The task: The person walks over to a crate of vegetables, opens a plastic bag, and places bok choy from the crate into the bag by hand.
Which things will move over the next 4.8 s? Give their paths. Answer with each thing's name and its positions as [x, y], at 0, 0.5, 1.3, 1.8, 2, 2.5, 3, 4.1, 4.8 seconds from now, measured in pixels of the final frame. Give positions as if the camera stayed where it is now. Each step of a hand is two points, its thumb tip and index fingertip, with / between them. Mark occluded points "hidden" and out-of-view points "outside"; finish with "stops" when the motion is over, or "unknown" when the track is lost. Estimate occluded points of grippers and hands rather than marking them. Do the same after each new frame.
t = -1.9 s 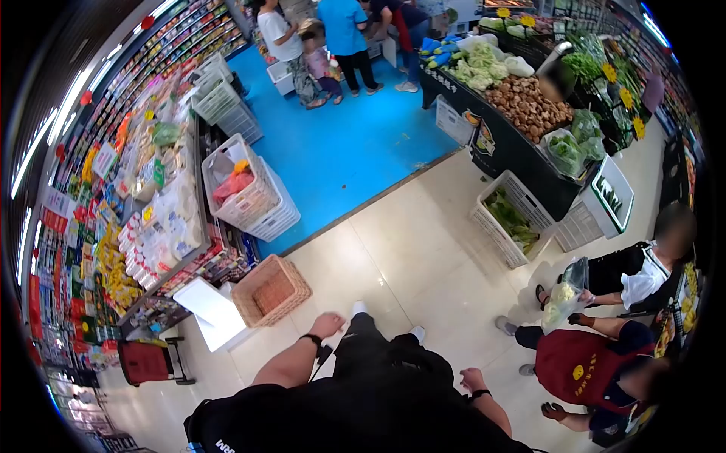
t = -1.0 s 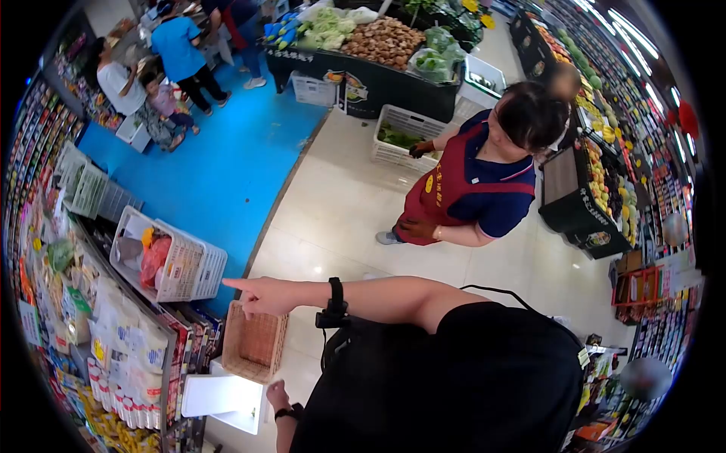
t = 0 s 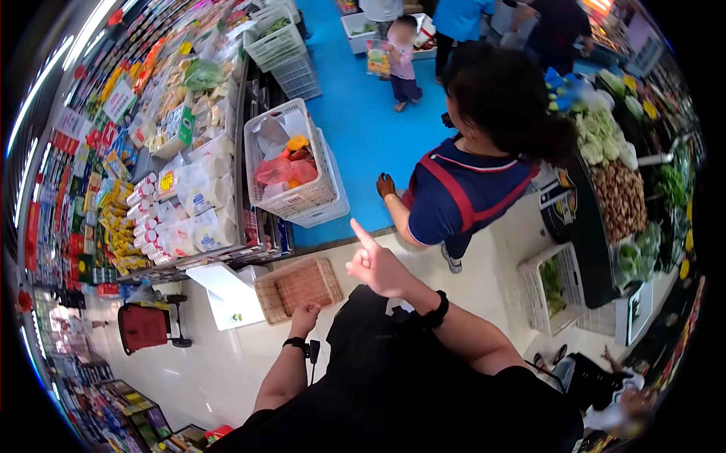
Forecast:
left hand: [319, 304]/[317, 307] [308, 238]/[308, 240] [314, 180]/[313, 187] [307, 109]/[306, 114] [299, 127]/[300, 131] [285, 49]/[286, 54] [269, 53]/[268, 59] [250, 48]/[254, 49] [248, 39]/[248, 44]
right hand: [350, 265]/[356, 220] [322, 154]/[334, 118] [357, 54]/[355, 48] [328, 37]/[322, 41] [320, 27]/[316, 30] [302, 15]/[299, 21] [288, 4]/[286, 10] [260, 26]/[268, 28] [261, 28]/[267, 32]

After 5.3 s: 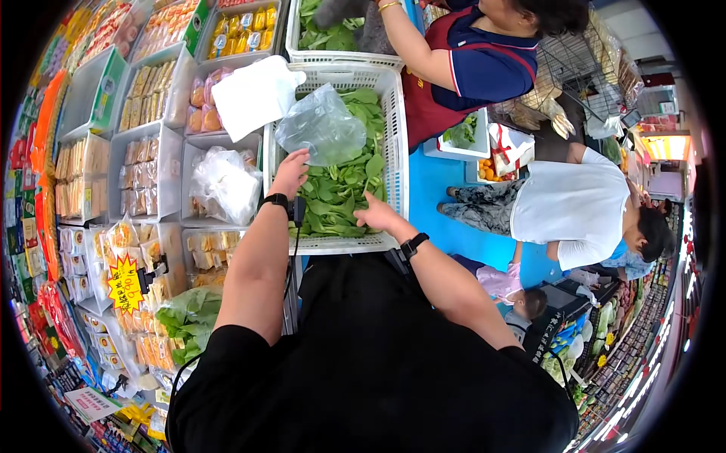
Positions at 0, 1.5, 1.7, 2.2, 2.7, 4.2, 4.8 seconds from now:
clear plastic bag: [321, 127] [290, 212] [264, 231] [252, 253] [274, 235] [303, 240] [299, 234]
left hand: [307, 153]/[307, 147] [274, 233]/[270, 222] [218, 232]/[221, 228] [270, 239]/[266, 232] [207, 234]/[208, 226] [259, 246]/[250, 226] [292, 249]/[292, 230]
right hand: [357, 211]/[371, 188] [291, 238]/[301, 237] [317, 225]/[326, 228] [299, 245]/[293, 213] [360, 204]/[360, 201] [384, 226]/[382, 208] [371, 231]/[369, 214]

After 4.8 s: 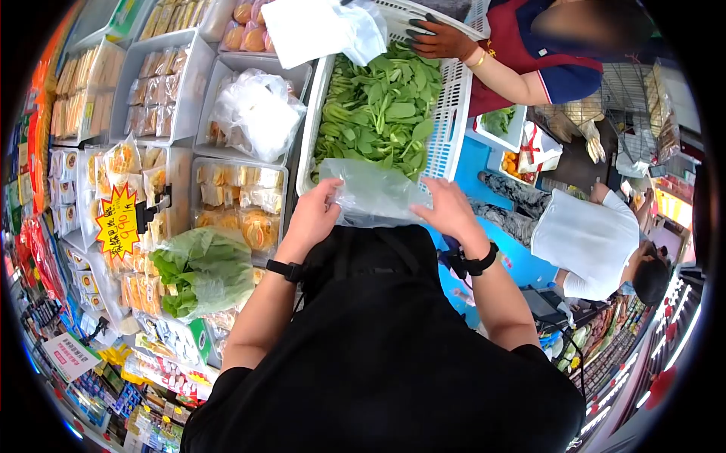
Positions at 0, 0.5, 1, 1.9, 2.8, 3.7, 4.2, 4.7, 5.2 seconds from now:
clear plastic bag: [373, 194] [334, 172] [334, 172] [334, 172] [364, 164] [380, 193] [373, 199] [351, 198] [351, 196]
leafy bok choy: hidden [362, 113] [346, 121] [379, 167] [433, 168] [389, 171] [378, 186] [367, 188] [386, 191]
left hand: [333, 203]/[337, 181] [322, 224]/[312, 204] [312, 221]/[306, 206] [378, 211]/[365, 177] [334, 164]/[329, 147] [356, 194]/[360, 175] [360, 210]/[370, 191] [370, 224]/[364, 223] [357, 225]/[359, 214]
right hand: [424, 201]/[425, 183] [348, 110]/[345, 107] [354, 121]/[347, 109] [389, 207]/[397, 176] [424, 176]/[427, 163] [385, 168]/[396, 171] [389, 195]/[395, 185] [368, 197]/[377, 161] [393, 186]/[399, 168]

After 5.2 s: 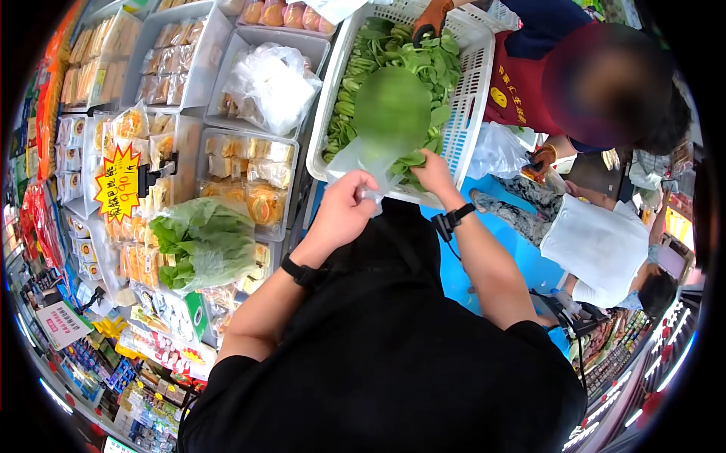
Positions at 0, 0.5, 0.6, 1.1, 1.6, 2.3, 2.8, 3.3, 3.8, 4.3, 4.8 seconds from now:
clear plastic bag: [363, 168] [328, 185] [327, 194] [291, 208] [369, 158] [389, 169] [361, 162] [372, 158] [360, 173] [358, 170] [371, 160]
leafy bok choy: [399, 166] [370, 156] [366, 159] [332, 184] [412, 147] [412, 168] [407, 165] [402, 163] hidden hidden hidden
broad-leaved bok choy: hidden hidden hidden [365, 125] [431, 132] [451, 136] [402, 137] [467, 144] [375, 189] [367, 189] [385, 159]
left hand: [366, 201]/[370, 189] [318, 243]/[310, 215] [306, 255]/[292, 230] [278, 269]/[253, 253] [366, 210]/[360, 186] [379, 174]/[382, 163] [389, 157]/[396, 162] [368, 170]/[367, 159] [356, 176]/[357, 162] [383, 193]/[386, 184] [353, 180]/[355, 164]
right hand: [406, 167]/[413, 151] [378, 126]/[377, 121] [363, 119]/[360, 111] [355, 113]/[354, 109] [428, 134]/[442, 124] [496, 154]/[487, 148] [406, 187]/[415, 175] [460, 154]/[484, 127] [356, 173]/[356, 156] [358, 183]/[354, 170] [375, 171]/[367, 155]

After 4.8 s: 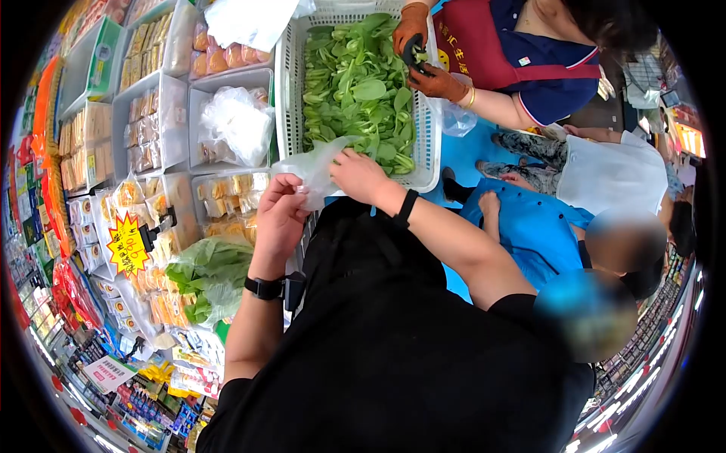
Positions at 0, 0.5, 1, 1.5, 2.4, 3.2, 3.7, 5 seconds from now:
clear plastic bag: [314, 170] [220, 192] [209, 210] [234, 198] [254, 179] [280, 179] hidden [348, 164]
leafy bok choy: hidden [246, 153] [234, 169] [257, 170] [287, 154] [305, 161] hidden [379, 159]
broad-leaved bok choy: [346, 161] [255, 145] [241, 161] [266, 161] [295, 146] [312, 155] hidden [389, 157]
slender bok choy: hidden hidden [387, 166] [386, 161] [386, 137] [328, 122] [254, 189] [284, 162]
left hand: [300, 193]/[295, 179] [181, 229]/[170, 210] [172, 252]/[159, 241] [197, 241]/[184, 229] [213, 215]/[202, 206] [269, 205]/[268, 193] [302, 191]/[299, 169] [313, 170]/[320, 161]
right hand: [339, 175]/[327, 163] [387, 137]/[388, 135] [395, 172]/[401, 161] [393, 163]/[395, 156] [424, 145]/[436, 125] [379, 140]/[344, 147] [309, 203]/[306, 181] [430, 152]/[433, 150]

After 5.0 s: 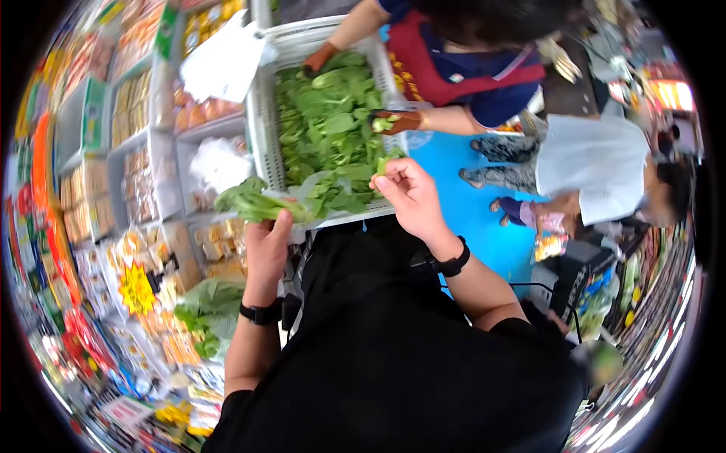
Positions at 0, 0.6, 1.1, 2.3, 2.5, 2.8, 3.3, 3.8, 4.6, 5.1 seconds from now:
clear plastic bag: [314, 198] [375, 181] [374, 172] [293, 212] [300, 211] [308, 215] [316, 227] [313, 223] [236, 245] [211, 270]
leafy bok choy: [340, 190] [403, 181] [402, 165] hidden hidden hidden hidden hidden [258, 205] [241, 225]
broad-leaved bok choy: [349, 187] [410, 181] [410, 163] hidden hidden hidden hidden hidden [265, 194] [246, 213]
slender bok choy: [261, 204] [299, 179] [304, 174] [372, 192] [369, 198] [353, 198] [332, 222] [313, 207] [260, 216] [242, 239]
left hand: [285, 208]/[290, 199] [323, 172]/[329, 171] [329, 165]/[334, 168] [290, 213]/[289, 220] [287, 212]/[293, 218] [279, 216]/[284, 220] [297, 234]/[303, 241] [299, 229]/[303, 236] [194, 265]/[203, 243] [163, 309]/[175, 309]
right hand: [381, 177]/[384, 174] [486, 154]/[485, 159] [498, 150]/[499, 154] [354, 198]/[356, 186] [351, 203]/[352, 193] [335, 206]/[332, 194] [336, 220]/[318, 213] [324, 212]/[312, 213] [360, 161]/[358, 159] [335, 201]/[331, 203]

